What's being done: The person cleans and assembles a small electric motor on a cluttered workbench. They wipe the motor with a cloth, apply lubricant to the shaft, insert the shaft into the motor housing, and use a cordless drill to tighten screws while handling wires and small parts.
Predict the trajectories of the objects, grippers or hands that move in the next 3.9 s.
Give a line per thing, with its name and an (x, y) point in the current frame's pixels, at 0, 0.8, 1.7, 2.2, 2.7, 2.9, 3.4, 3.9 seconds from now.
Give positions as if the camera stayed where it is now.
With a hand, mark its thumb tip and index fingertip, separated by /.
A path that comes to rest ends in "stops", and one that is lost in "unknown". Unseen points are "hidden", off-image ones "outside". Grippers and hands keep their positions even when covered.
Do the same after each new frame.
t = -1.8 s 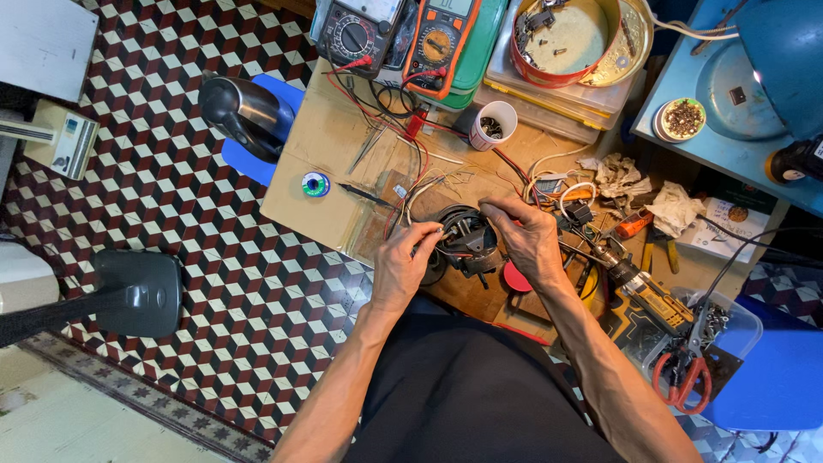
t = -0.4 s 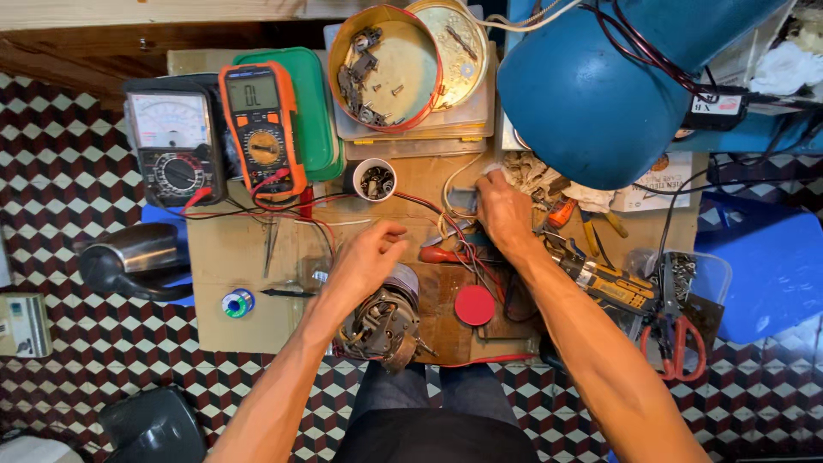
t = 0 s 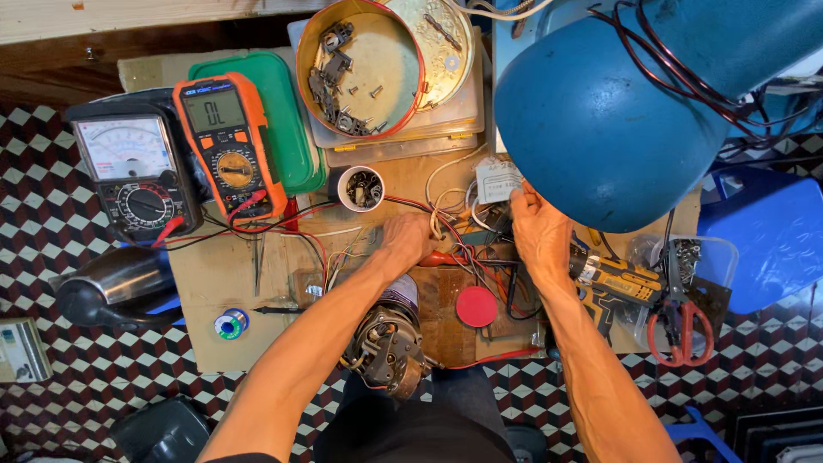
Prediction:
small white plastic jar of screws: (360, 189) (360, 189) (360, 189) (360, 189) (360, 189) (360, 189) (360, 189) (376, 180)
grey rectangular capacitor: (496, 181) (444, 258) (401, 248) hidden hidden hidden hidden (387, 259)
orange-handled knife: (465, 229) (434, 218) (345, 244) stops
black component with looped white wires: (489, 216) (489, 216) (486, 204) (477, 195) (499, 203) stops
left hand: (439, 239)/(435, 230) (407, 240)/(407, 219) (395, 244)/(393, 232) (433, 223)/(431, 207) (430, 224)/(430, 214) (440, 238)/(452, 231) (397, 241)/(408, 215) (380, 167)/(379, 161)
right hand: (516, 191)/(521, 192) (464, 269)/(456, 262) (448, 220)/(457, 208) (468, 199)/(480, 181) (484, 258)/(486, 247) (459, 264)/(463, 243) (412, 264)/(410, 246) (555, 178)/(563, 165)

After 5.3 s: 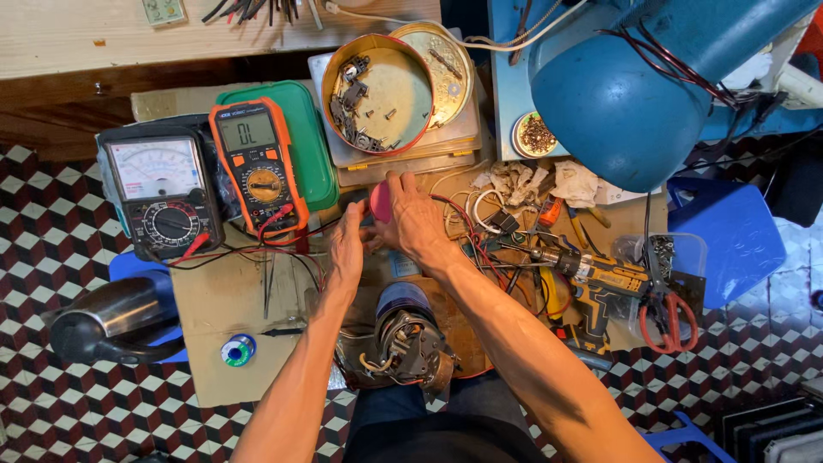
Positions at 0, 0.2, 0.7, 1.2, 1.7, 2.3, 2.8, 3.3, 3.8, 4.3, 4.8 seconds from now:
small white plastic jar of screws: (379, 211) (387, 209) (363, 262) (383, 269) (432, 249) (493, 245) (463, 193) outside hidden hidden hidden
red round jar lid: (381, 201) (395, 199) (394, 263) (421, 272) (469, 253) (551, 255) (476, 166) outside hidden hidden hidden
black component with looped white wires: (495, 215) (495, 215) (495, 215) (495, 215) (495, 215) (495, 215) (495, 215) (495, 215) (495, 215) (482, 200) (516, 205)
left hand: (350, 204)/(366, 197) (356, 206)/(362, 194) (339, 226)/(366, 231) (358, 229)/(380, 237) (408, 207)/(426, 236) (457, 198)/(465, 221) (487, 197)/(443, 140) outside (472, 46)/outside (430, 306)/(409, 271) (499, 275)/(487, 266)
right hand: (376, 224)/(391, 176) (385, 223)/(409, 178) (375, 299)/(395, 223) (406, 289)/(431, 208) (458, 278)/(477, 220) (514, 273)/(532, 206) (474, 233)/(513, 137) (513, 286)/(537, 240) (524, 285)/(523, 270) (491, 225)/(470, 213) (552, 219)/(553, 212)

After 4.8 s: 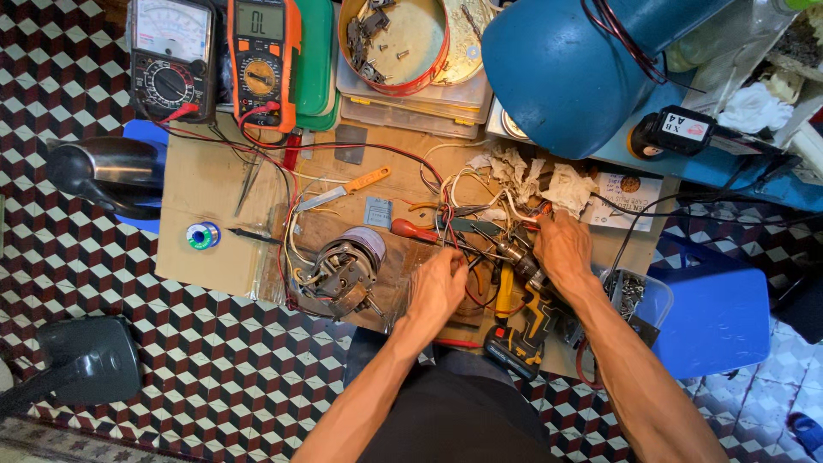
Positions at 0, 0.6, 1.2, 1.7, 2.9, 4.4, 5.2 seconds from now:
black component with looped white wires: (512, 208) (512, 215) (492, 201) (464, 189) (472, 193) stops
left hand: (464, 265)/(457, 253) (493, 183)/(481, 173) (454, 256)/(451, 257) (437, 290)/(434, 281) (439, 297)/(439, 284) (426, 284)/(438, 283) (310, 304)/(317, 289)
right hand: (541, 234)/(544, 228) (553, 253)/(553, 244) (492, 226)/(489, 210) (478, 210)/(476, 199) (475, 210)/(473, 200) (481, 217)/(490, 216) (419, 271)/(419, 260)

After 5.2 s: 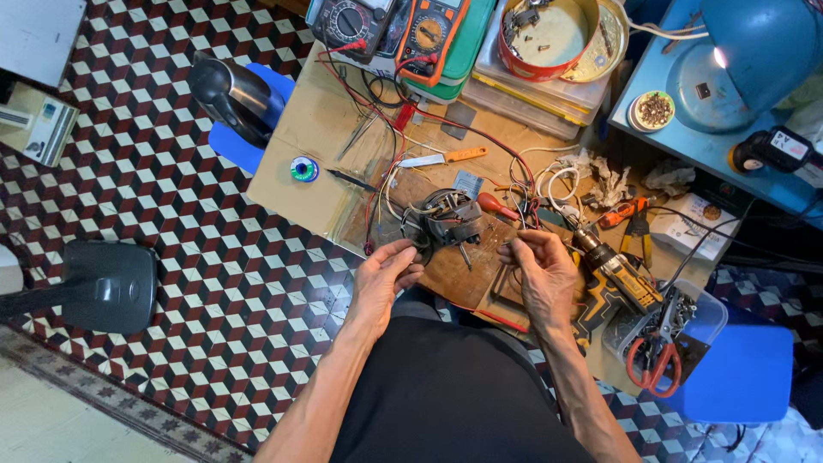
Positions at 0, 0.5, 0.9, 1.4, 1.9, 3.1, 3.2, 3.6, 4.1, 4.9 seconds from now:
yellow and black cordless drill: (619, 278) (619, 278) (619, 278) (619, 278) (619, 278) (619, 278) (619, 278) (623, 280) (710, 318) (562, 196)
left hand: (407, 253)/(409, 245) (421, 269)/(424, 264) (425, 266)/(428, 253) (437, 258)/(433, 245) (445, 254)/(440, 248) (447, 253)/(438, 248) (445, 248)/(435, 242) (434, 248)/(409, 206) (444, 234)/(429, 180) (460, 239)/(439, 187)
right hand: (518, 243)/(518, 235) (495, 228)/(498, 218) (490, 232)/(492, 217) (491, 238)/(489, 233) (488, 252)/(488, 228) (518, 287)/(536, 256) (578, 302)/(596, 291) (578, 280)/(588, 287) (649, 329)/(652, 321) (553, 240)/(556, 242)

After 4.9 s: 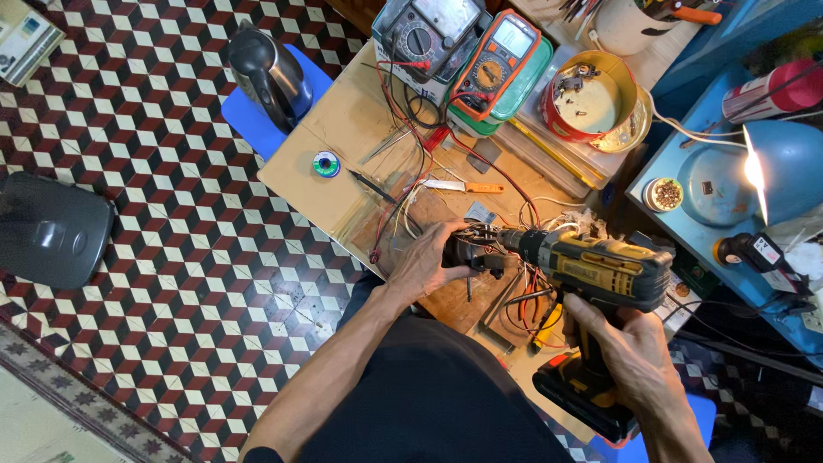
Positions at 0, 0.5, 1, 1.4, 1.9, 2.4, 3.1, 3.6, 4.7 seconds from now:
yellow and black cordless drill: (601, 270) (595, 276) (597, 276) (566, 269) (571, 237) (571, 217) (564, 217) (553, 214) (543, 211)
left hand: (474, 277)/(463, 224) (476, 278)/(466, 226) (476, 277)/(466, 227) (477, 276)/(463, 220) (476, 274)/(459, 217) (474, 276)/(460, 214) (474, 277)/(458, 208) (473, 274)/(460, 213) (472, 275)/(459, 215)
right hand: (572, 302)/(569, 303) (570, 311)/(566, 315) (570, 311)/(567, 313) (540, 313)/(539, 297) (543, 276)/(548, 266) (545, 260)/(550, 254) (537, 258)/(540, 242) (527, 251)/(512, 221) (532, 252)/(508, 221)

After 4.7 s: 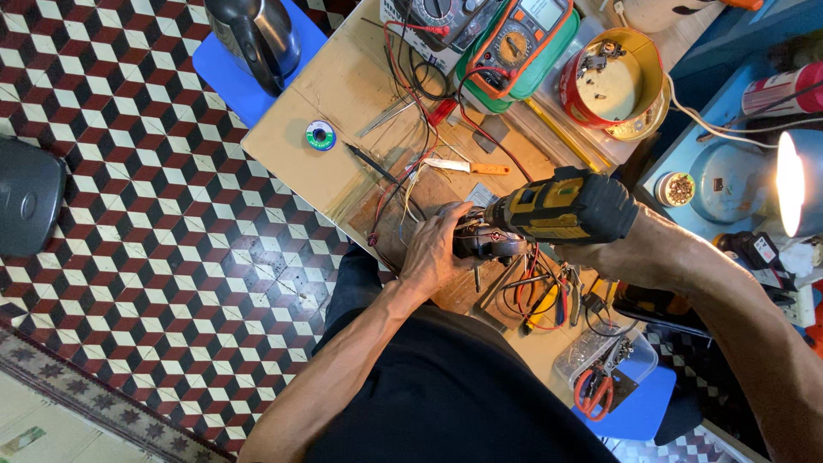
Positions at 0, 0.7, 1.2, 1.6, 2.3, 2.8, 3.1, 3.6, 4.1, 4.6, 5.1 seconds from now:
yellow and black cordless drill: (566, 211) (556, 214) (631, 245) (626, 304) (600, 303) (599, 301) (601, 302) (598, 281) (595, 274) (584, 290) (577, 298)
right hand: (553, 255)/(528, 218) (545, 257)/(526, 211) (604, 288)/(606, 250) (599, 335)/(604, 313) (574, 335)/(582, 299) (575, 333)/(576, 311) (575, 333)/(579, 303) (583, 312)/(558, 273) (586, 306)/(575, 277) (574, 318)/(560, 280) (571, 320)/(562, 275)

